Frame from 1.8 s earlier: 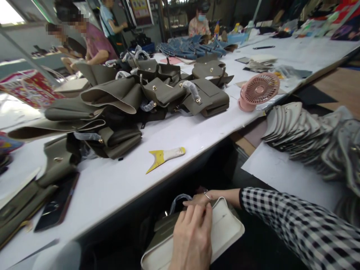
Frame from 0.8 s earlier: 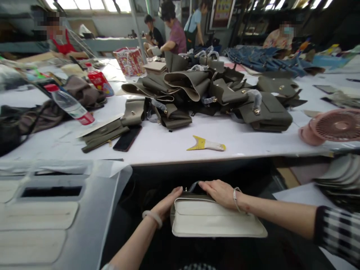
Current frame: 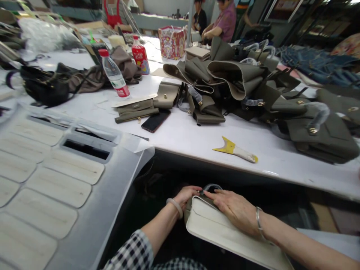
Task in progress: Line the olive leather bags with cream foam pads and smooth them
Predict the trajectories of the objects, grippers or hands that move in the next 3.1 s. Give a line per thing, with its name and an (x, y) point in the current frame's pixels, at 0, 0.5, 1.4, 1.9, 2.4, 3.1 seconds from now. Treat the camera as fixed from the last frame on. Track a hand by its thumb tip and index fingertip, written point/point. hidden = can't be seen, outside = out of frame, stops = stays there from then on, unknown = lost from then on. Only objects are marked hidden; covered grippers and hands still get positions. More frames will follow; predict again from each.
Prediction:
left hand: (200, 195)/(202, 190) (201, 191)/(202, 193) (198, 239)/(196, 190) (197, 242)/(197, 193) stops
right hand: (214, 200)/(204, 194) (199, 193)/(190, 193) (210, 191)/(199, 192) (207, 192)/(199, 197) (206, 192)/(195, 193) (204, 195)/(194, 191)

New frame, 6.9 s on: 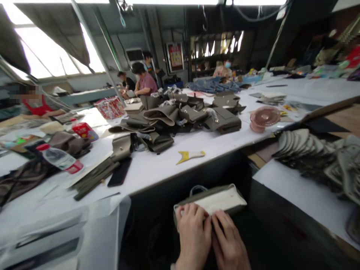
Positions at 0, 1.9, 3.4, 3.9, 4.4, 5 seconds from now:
olive leather bag with cream foam pad: (211, 204) (204, 215) (211, 210) (210, 208) (212, 209) (212, 211)
yellow notched scraper tool: (190, 156) (190, 156) hidden hidden (259, 223) (256, 223)
left hand: (207, 219)/(209, 222) (180, 220)/(188, 218) (257, 187)/(254, 212) (243, 207)/(253, 211) (243, 208)/(254, 208) (243, 205)/(250, 193)
right hand: (218, 236)/(213, 218) (204, 188)/(198, 180) unknown

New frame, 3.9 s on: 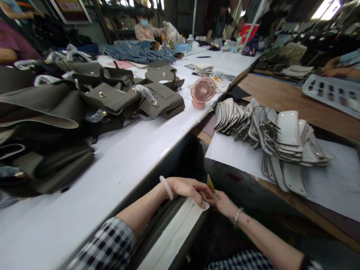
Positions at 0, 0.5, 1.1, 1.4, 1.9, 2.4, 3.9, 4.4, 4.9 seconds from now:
olive leather bag with cream foam pad: (172, 236) (174, 233) (175, 233) (177, 231) (178, 229) (178, 229) (179, 236) (182, 233) (181, 238)
yellow notched scraper tool: hidden (222, 216) (219, 215) (218, 216) (216, 220) (217, 217) hidden (187, 185) (197, 185)
left hand: (206, 212)/(214, 202) (207, 212)/(213, 194) (206, 207)/(206, 178) (207, 207)/(205, 176) (205, 208)/(207, 176) (204, 208)/(209, 172) (192, 192)/(196, 190) (191, 192)/(196, 189) (190, 194)/(191, 204)

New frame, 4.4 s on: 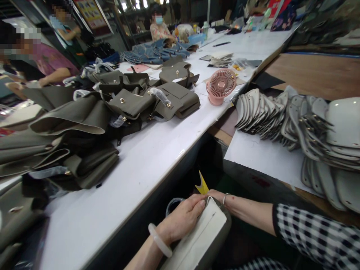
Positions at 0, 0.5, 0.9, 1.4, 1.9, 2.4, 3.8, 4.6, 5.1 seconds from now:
olive leather bag with cream foam pad: (200, 240) (198, 247) (197, 248) (198, 245) (197, 244) (198, 246) (195, 243) (197, 228) (199, 228)
yellow notched scraper tool: (204, 188) (216, 191) (229, 193) (218, 189) (218, 190) (222, 193) (214, 186) (186, 224) (147, 253)
left hand: (208, 201)/(214, 196) (207, 202)/(209, 212) (205, 201)/(200, 192) (204, 201)/(204, 186) (204, 200)/(206, 204) (205, 201)/(207, 202) (206, 198)/(214, 198) (155, 242)/(171, 239) (162, 234)/(174, 235)

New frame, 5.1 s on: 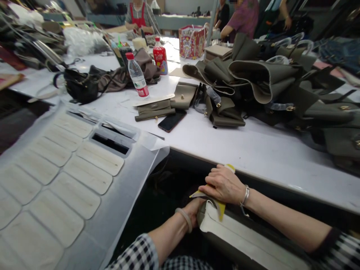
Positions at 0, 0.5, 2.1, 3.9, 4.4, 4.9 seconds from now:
olive leather bag with cream foam pad: (247, 240) (240, 236) hidden hidden hidden (250, 240)
yellow notched scraper tool: (217, 195) (209, 194) (220, 209) (207, 256) (204, 249) (204, 248)
left hand: (213, 195)/(217, 207) (210, 198)/(209, 205) unknown
right hand: (198, 188)/(213, 189) (192, 199)/(204, 191) (204, 200)/(213, 204) (198, 243)/(188, 256) (196, 231)/(185, 237) (200, 227)/(183, 235)

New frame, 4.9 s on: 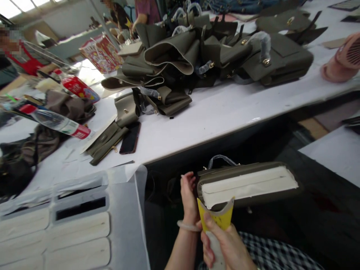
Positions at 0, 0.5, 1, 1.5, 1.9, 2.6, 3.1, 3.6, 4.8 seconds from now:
olive leather bag with cream foam pad: (247, 186) (252, 184) (256, 183) (254, 187) (253, 188) (252, 185) (252, 186) (242, 190) (250, 188)
yellow notched scraper tool: (217, 227) (222, 220) (223, 216) (246, 213) (231, 107) (224, 111) (230, 110) stops
left hand: (183, 173)/(194, 168) (196, 168)/(218, 174) (200, 165)/(217, 176) (186, 178)/(191, 167) (204, 203)/(196, 184) (207, 206)/(198, 183) (202, 198)/(198, 180) (201, 190)/(198, 179) (228, 192)/(208, 166)
right hand: (204, 212)/(200, 228) (207, 208)/(204, 229) (210, 206)/(206, 230) (232, 202)/(230, 225) (226, 112)/(231, 105) (222, 112)/(222, 103) (281, 155)/(269, 157) (288, 165)/(272, 160) (274, 180)/(274, 152)

